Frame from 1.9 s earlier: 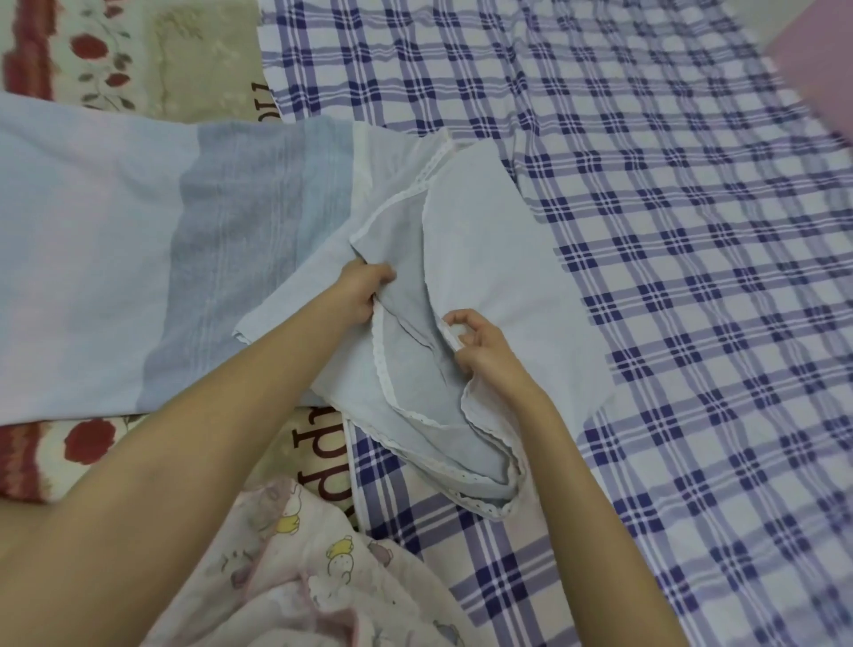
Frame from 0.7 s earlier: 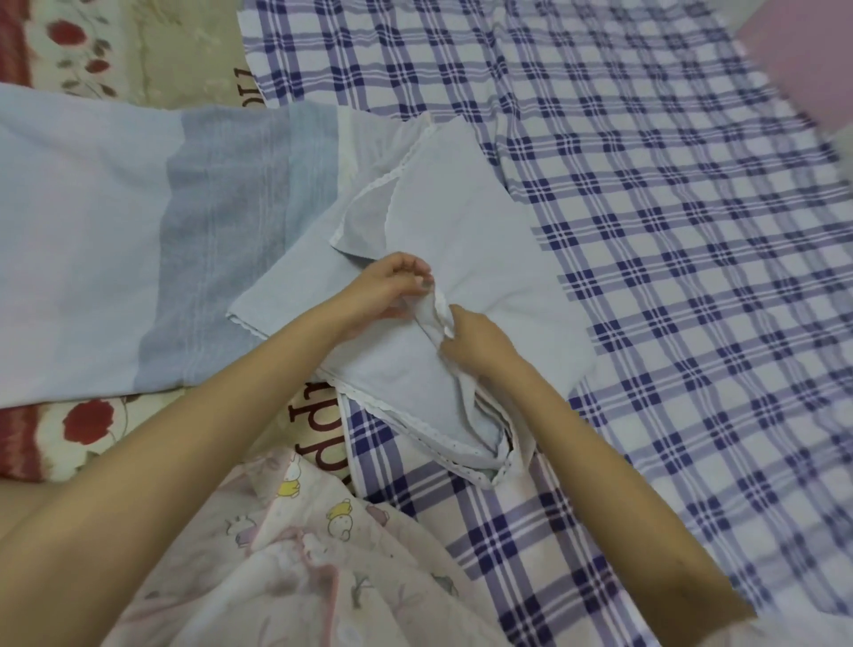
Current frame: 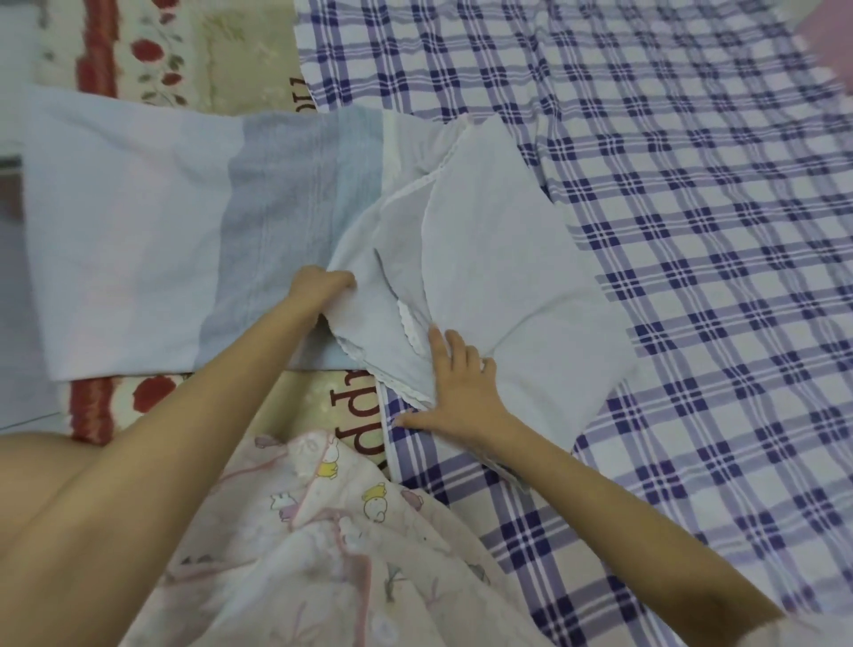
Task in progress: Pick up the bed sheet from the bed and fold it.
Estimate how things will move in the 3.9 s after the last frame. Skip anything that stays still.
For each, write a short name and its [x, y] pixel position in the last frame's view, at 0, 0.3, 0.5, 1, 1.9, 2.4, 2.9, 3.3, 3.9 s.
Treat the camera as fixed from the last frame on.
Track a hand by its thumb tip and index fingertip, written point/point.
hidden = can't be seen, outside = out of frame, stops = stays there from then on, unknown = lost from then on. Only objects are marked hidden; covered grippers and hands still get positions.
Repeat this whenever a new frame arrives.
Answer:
light blue striped bed sheet: [340, 247] [343, 222] [375, 257] [373, 245] [232, 197] outside outside outside outside
left hand: [355, 284]/[342, 286] [413, 227]/[418, 227] [488, 117]/[507, 124] [280, 231]/[293, 227] outside/[6, 261] outside outside outside outside
right hand: [396, 418]/[437, 328] [471, 360]/[466, 306] [609, 253]/[606, 243] [367, 240]/[385, 183] [113, 256]/[140, 229] outside outside outside unknown

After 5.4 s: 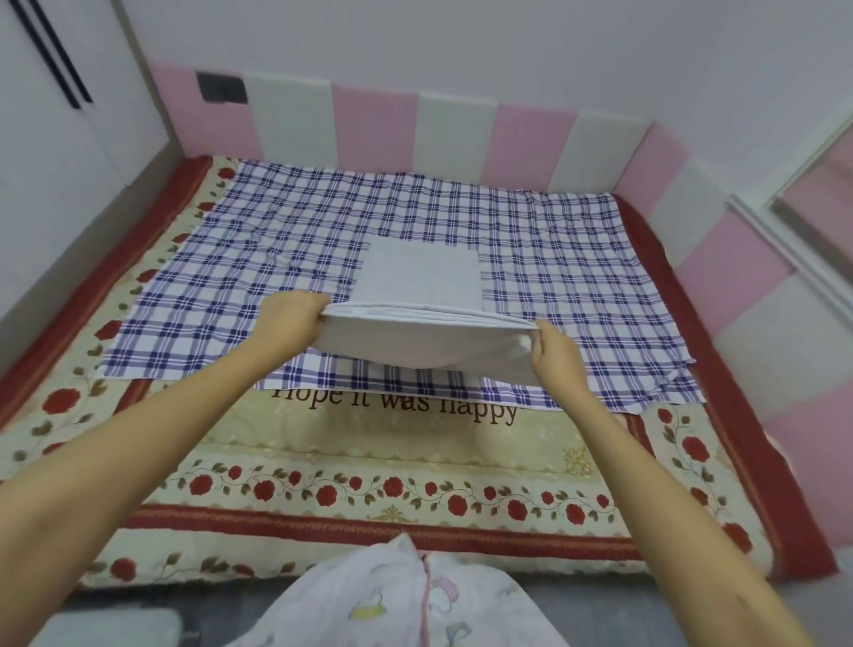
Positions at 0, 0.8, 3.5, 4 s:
light blue striped bed sheet: [424, 320] [416, 400] [388, 556] [398, 414]
left hand: [306, 313]/[311, 320] [339, 417]/[338, 416] outside [333, 327]/[322, 335]
right hand: [538, 328]/[532, 343] [534, 467]/[541, 466] outside [503, 379]/[516, 374]

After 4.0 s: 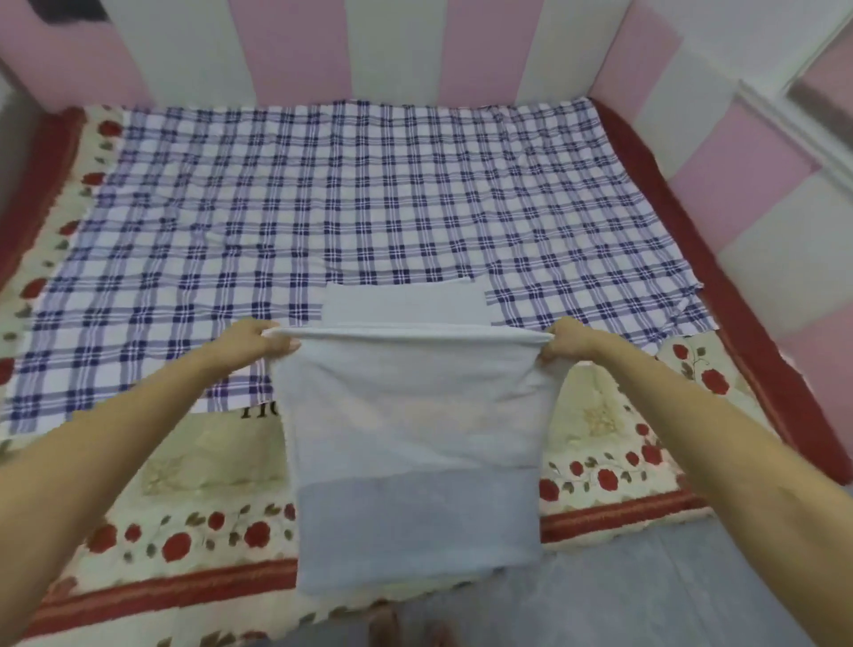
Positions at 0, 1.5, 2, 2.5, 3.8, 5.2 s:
light blue striped bed sheet: [416, 440] [408, 361] [408, 354] [406, 349] [406, 354] [422, 441]
left hand: [308, 345]/[294, 355] [345, 304]/[336, 314] [334, 287]/[337, 291] [331, 282]/[333, 288] [356, 300]/[339, 277] [320, 489]/[340, 474]
right hand: [535, 368]/[551, 360] [469, 295]/[475, 303] [472, 274]/[467, 277] [467, 267]/[463, 270] [448, 295]/[448, 276] [549, 435]/[547, 439]

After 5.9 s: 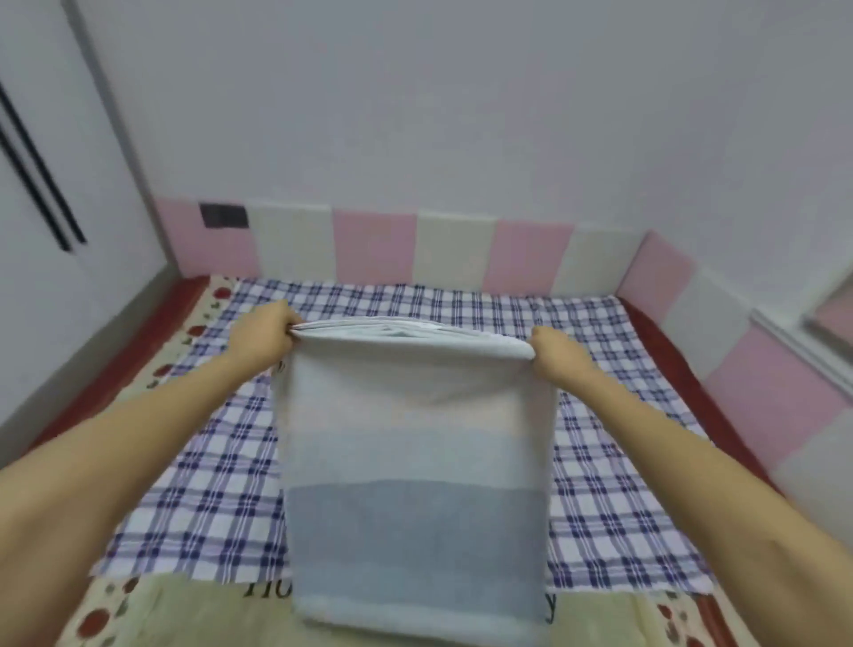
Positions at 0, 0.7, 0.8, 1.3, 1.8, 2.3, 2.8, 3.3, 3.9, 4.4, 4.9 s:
light blue striped bed sheet: [417, 474] [435, 438] [427, 501] [416, 557] [420, 552] [416, 547] [416, 545] [414, 557] [421, 557] [416, 573] [413, 573]
left hand: [282, 337]/[299, 337] [291, 518]/[320, 510] [299, 597]/[322, 595] outside [435, 564]/[422, 545] [376, 589]/[369, 594] [342, 593]/[356, 597] [337, 611]/[336, 604] [322, 642]/[318, 645] [311, 639]/[306, 643] outside
right hand: [531, 353]/[537, 358] [564, 513]/[528, 488] [544, 595]/[505, 565] [484, 627]/[490, 634] [476, 545]/[487, 539] [434, 560]/[421, 538] [355, 645]/[342, 617] outside/[374, 612] outside outside outside

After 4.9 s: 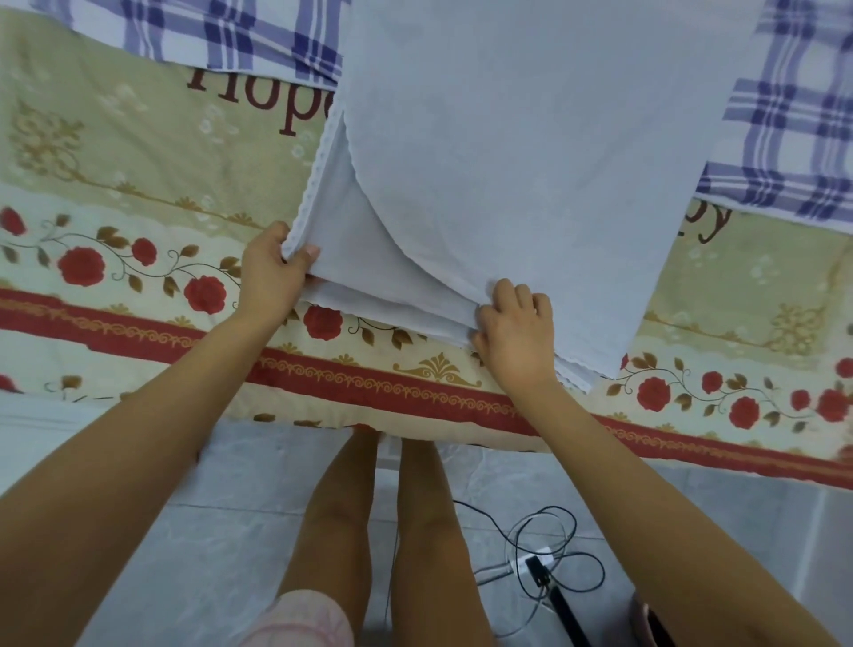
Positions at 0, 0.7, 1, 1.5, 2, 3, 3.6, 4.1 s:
light blue striped bed sheet: [507, 153] [501, 160] [508, 157] [506, 150] [511, 131] [508, 129] [502, 115] [517, 76]
left hand: [312, 243]/[302, 248] [323, 251]/[287, 248] [316, 257]/[302, 256] [460, 241]/[475, 198] [380, 245]/[361, 198] [547, 1]/outside outside outside
right hand: [489, 326]/[497, 329] [538, 349]/[533, 331] [575, 379]/[564, 363] [473, 256]/[481, 213] [616, 309]/[654, 306] outside outside outside

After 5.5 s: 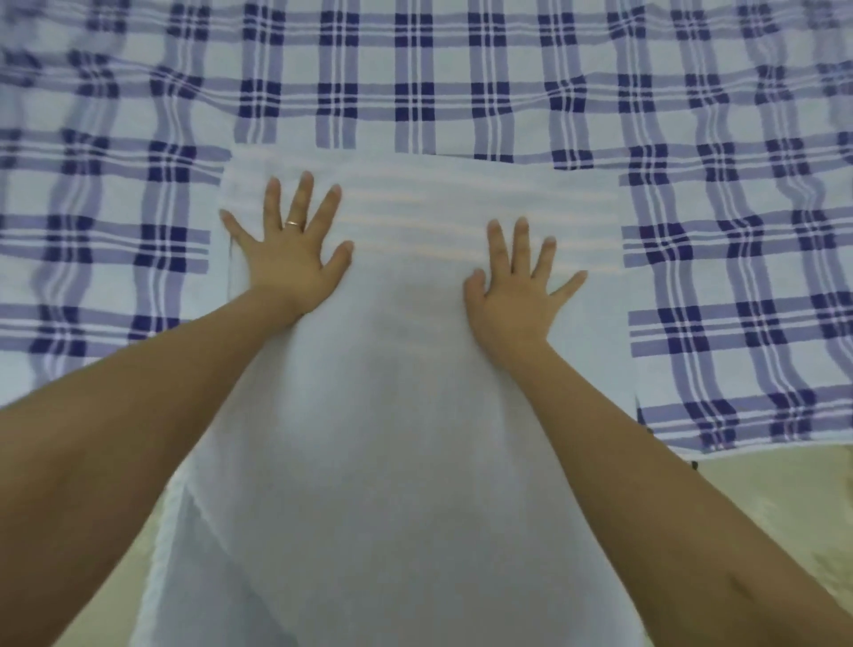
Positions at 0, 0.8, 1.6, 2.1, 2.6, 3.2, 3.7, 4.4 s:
light blue striped bed sheet: [413, 407] [413, 407] [413, 407] [411, 436] outside [418, 530] [416, 515] [424, 526]
left hand: [347, 236]/[329, 184] [291, 627]/[297, 562] outside/[315, 640] outside outside [233, 506]/[215, 505] [196, 476]/[162, 480] [166, 490]/[183, 529]
right hand: [481, 267]/[501, 219] outside/[449, 609] outside outside outside [621, 520]/[632, 513] [622, 475]/[628, 466] [623, 483]/[623, 510]

